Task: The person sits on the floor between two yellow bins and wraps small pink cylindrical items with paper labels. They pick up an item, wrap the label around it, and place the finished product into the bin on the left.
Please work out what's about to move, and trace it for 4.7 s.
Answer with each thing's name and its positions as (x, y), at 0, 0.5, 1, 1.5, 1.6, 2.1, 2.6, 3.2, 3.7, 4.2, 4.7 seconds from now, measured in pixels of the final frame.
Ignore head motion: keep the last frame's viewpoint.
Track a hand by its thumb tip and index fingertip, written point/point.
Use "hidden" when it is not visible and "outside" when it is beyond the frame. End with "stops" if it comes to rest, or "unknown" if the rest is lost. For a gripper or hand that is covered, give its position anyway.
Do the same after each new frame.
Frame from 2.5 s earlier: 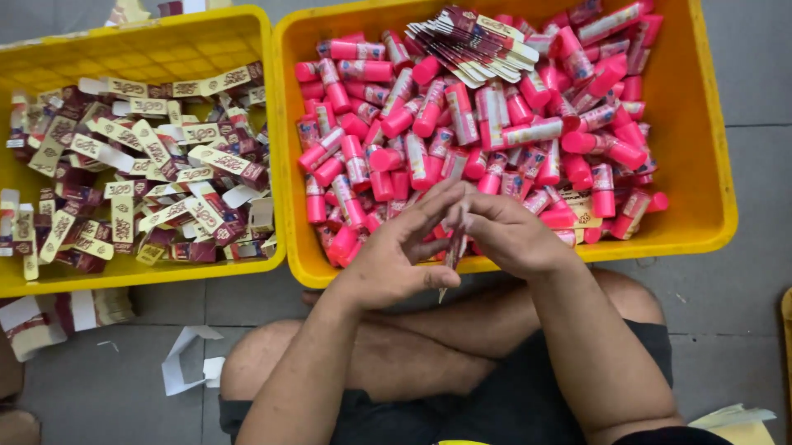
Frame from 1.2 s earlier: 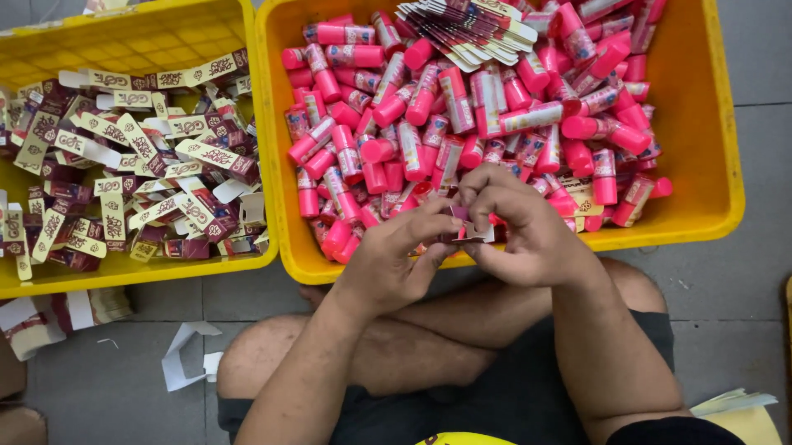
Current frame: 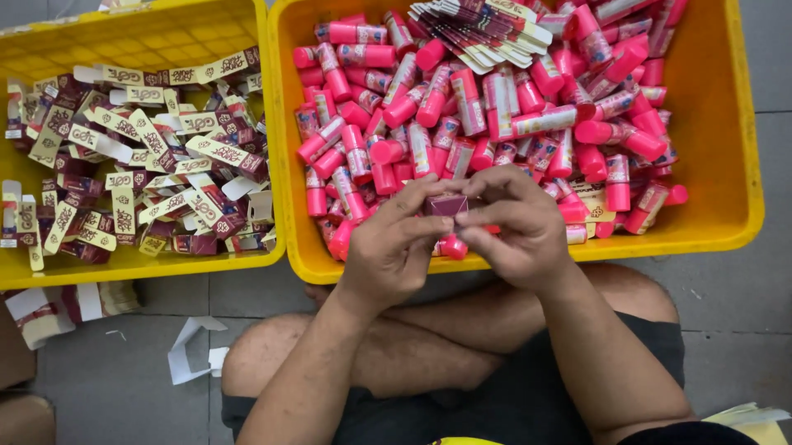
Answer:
maroon and cream carton: (447, 208) (445, 205) (450, 198) (224, 163) (217, 160) (226, 207) stops
maroon and cream carton: hidden hidden hidden hidden hidden (480, 24) (420, 201) (434, 228) (443, 193) (459, 207) (471, 227)
maroon and cream carton: hidden hidden hidden hidden hidden (469, 55) (493, 58) stops
left hand: (453, 222)/(462, 219) (448, 225)/(457, 212) (447, 227)/(456, 215) (255, 189)/(236, 157) (268, 186)/(240, 153) (383, 187)/(370, 147) (460, 246)/(414, 152) (442, 250)/(440, 187) (451, 226)/(419, 170) (465, 248)/(439, 187) (466, 249)/(466, 227)
right hand: (458, 235)/(456, 218) (463, 240)/(459, 188) (483, 242)/(472, 174) (490, 31)/(504, 4) (487, 31)/(491, 3) (488, 80)/(497, 70) (431, 225)/(442, 238) (444, 255)/(439, 198) (430, 220)/(459, 176) (464, 237)/(467, 166) (481, 254)/(477, 233)

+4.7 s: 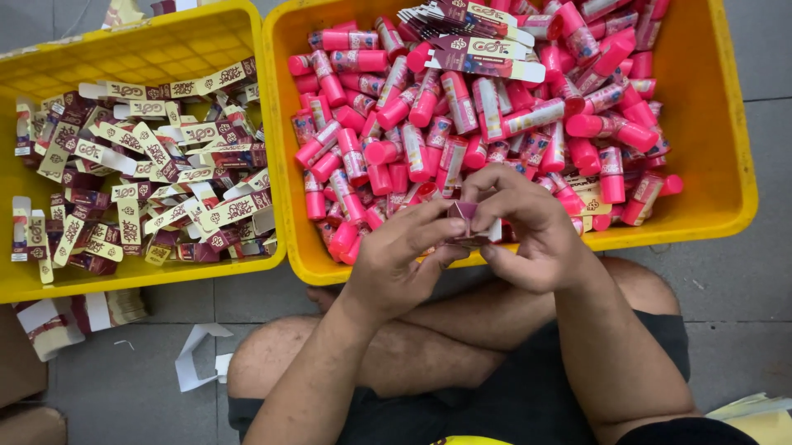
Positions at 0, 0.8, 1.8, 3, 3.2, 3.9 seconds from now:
maroon and cream carton: (471, 222) (448, 207) (447, 210) (206, 183) stops
maroon and cream carton: (486, 58) (486, 58) (486, 58) (456, 194) (470, 199) (454, 214)
left hand: (467, 245)/(466, 223) (447, 219)/(453, 215) (444, 230)/(446, 217) (454, 232)/(424, 163) (444, 234)/(448, 204) (460, 250)/(445, 198)
right hand: (482, 250)/(478, 229) (463, 222)/(477, 179) (487, 250)/(463, 185) (473, 195)/(478, 190) (490, 183)/(482, 183) (442, 258)/(445, 179)

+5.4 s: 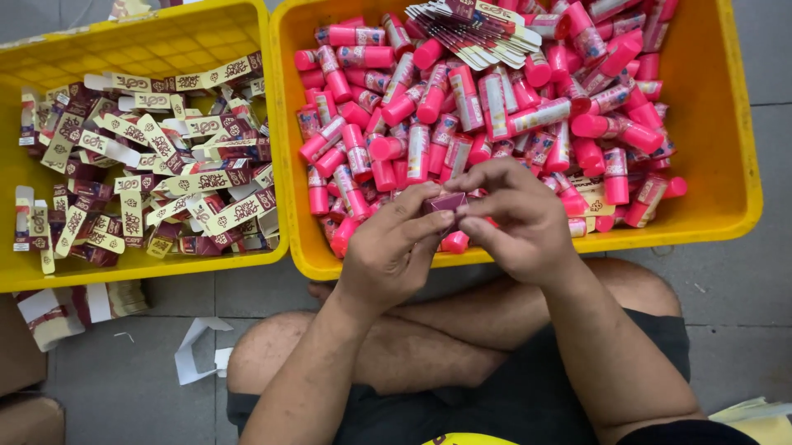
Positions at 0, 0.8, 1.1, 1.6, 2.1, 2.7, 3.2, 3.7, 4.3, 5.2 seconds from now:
maroon and cream carton: (447, 205) (448, 208) (447, 203) (456, 189) (457, 188) (445, 189) (196, 177) hidden hidden hidden
maroon and cream carton: hidden hidden hidden hidden hidden hidden hidden (475, 12) (422, 200) (463, 210)
left hand: (443, 222)/(455, 213) (455, 238)/(462, 228) (452, 230)/(463, 224) (459, 240)/(452, 220) (459, 238)/(454, 219) (464, 248)/(446, 216) (223, 190)/(202, 160) (344, 200)/(307, 154) (454, 239)/(430, 215) (472, 233)/(437, 171)
right hand: (460, 223)/(458, 211) (483, 255)/(468, 191) (472, 247)/(465, 184) (464, 251)/(465, 185) (469, 247)/(468, 174) (475, 242)/(468, 177) (458, 29)/(470, 7) (488, 23)/(489, 20) (456, 251)/(446, 190) (442, 261)/(496, 205)

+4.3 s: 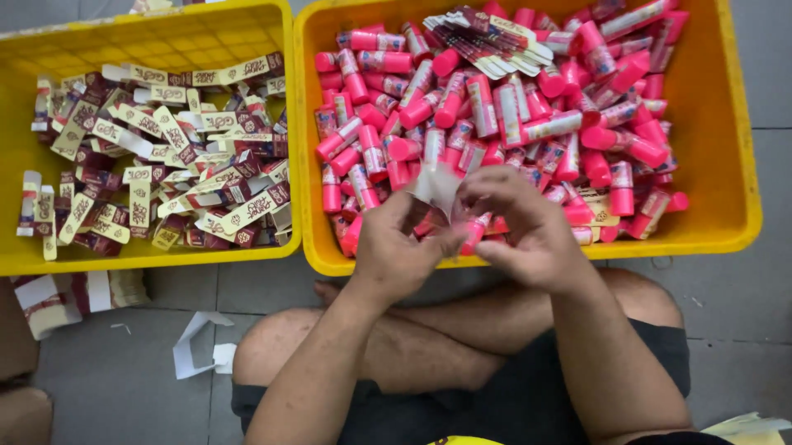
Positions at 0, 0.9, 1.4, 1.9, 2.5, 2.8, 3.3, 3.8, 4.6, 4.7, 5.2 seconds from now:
maroon and cream carton: (437, 198) (478, 208) (484, 212) (491, 229) (483, 231) (471, 216) (451, 194) (469, 206) (475, 207) (474, 207) (306, 155)
left hand: (467, 238)/(442, 214) (485, 232)/(454, 169) (481, 250)/(471, 191) (485, 253)/(479, 230) (473, 241)/(491, 245) (466, 228)/(479, 229) (459, 219)/(477, 217) (464, 231)/(472, 233) (476, 253)/(469, 224) (477, 250)/(469, 222) (337, 187)/(322, 164)
right hand: (470, 249)/(461, 189) (456, 258)/(511, 205) (484, 243)/(501, 174) (492, 259)/(490, 230) (501, 240)/(499, 219) (501, 263)/(490, 231) (470, 236)/(490, 199) (489, 253)/(494, 191) (491, 247)/(488, 182) (493, 249)/(488, 187) (469, 163)/(466, 137)

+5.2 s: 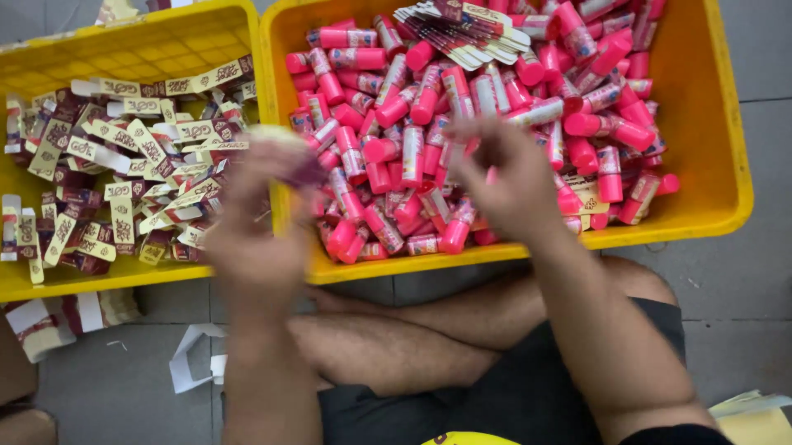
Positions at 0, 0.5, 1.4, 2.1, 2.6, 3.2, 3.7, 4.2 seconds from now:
maroon and cream carton: hidden (468, 25) (447, 196) (453, 182) (451, 186) (468, 200) (479, 216) (475, 216)
left hand: (319, 187)/(300, 165) (264, 173)/(240, 142) (467, 208)/(461, 202) (435, 197)/(420, 172) (465, 236)/(434, 170) (475, 240)/(455, 183) (475, 242)/(468, 210) (478, 233)/(483, 229)
right hand: (453, 158)/(450, 131) (487, 39)/(490, 37) (460, 244)/(479, 164) (454, 228)/(466, 165) (446, 233)/(469, 181) (464, 234)/(473, 168) (469, 243)/(474, 214) (483, 217)/(486, 204)

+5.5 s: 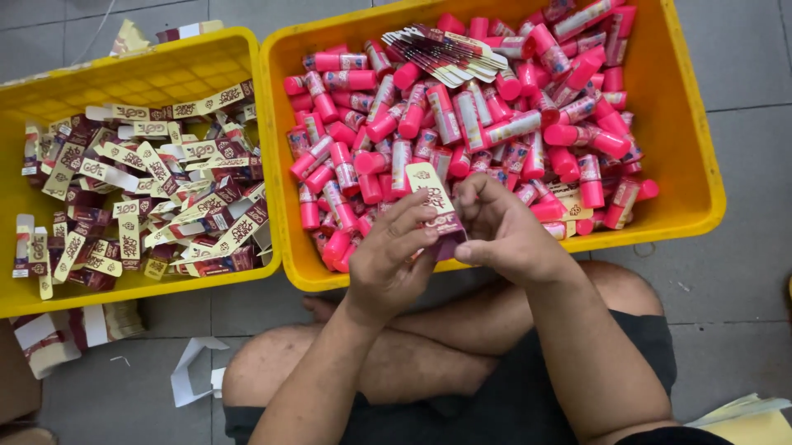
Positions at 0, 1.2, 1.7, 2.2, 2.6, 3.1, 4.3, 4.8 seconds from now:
maroon and cream carton: (434, 208) (203, 184) hidden hidden hidden hidden hidden hidden
maroon and cream carton: hidden (456, 48) (452, 119) (417, 220) (457, 201) (470, 200) (447, 203) (424, 196)
left hand: (439, 236)/(439, 232) (233, 189)/(175, 157) (405, 235)/(367, 159) (447, 244)/(433, 220) (470, 232)/(453, 179) (464, 238)/(460, 188) (449, 225)/(447, 210) (449, 215)/(457, 202)
right hand: (454, 252)/(467, 200) (471, 67)/(470, 45) (473, 135)/(466, 129) (450, 267)/(446, 186) (455, 237)/(451, 180) (466, 231)/(474, 165) (461, 229)/(460, 206) (458, 216)/(459, 192)

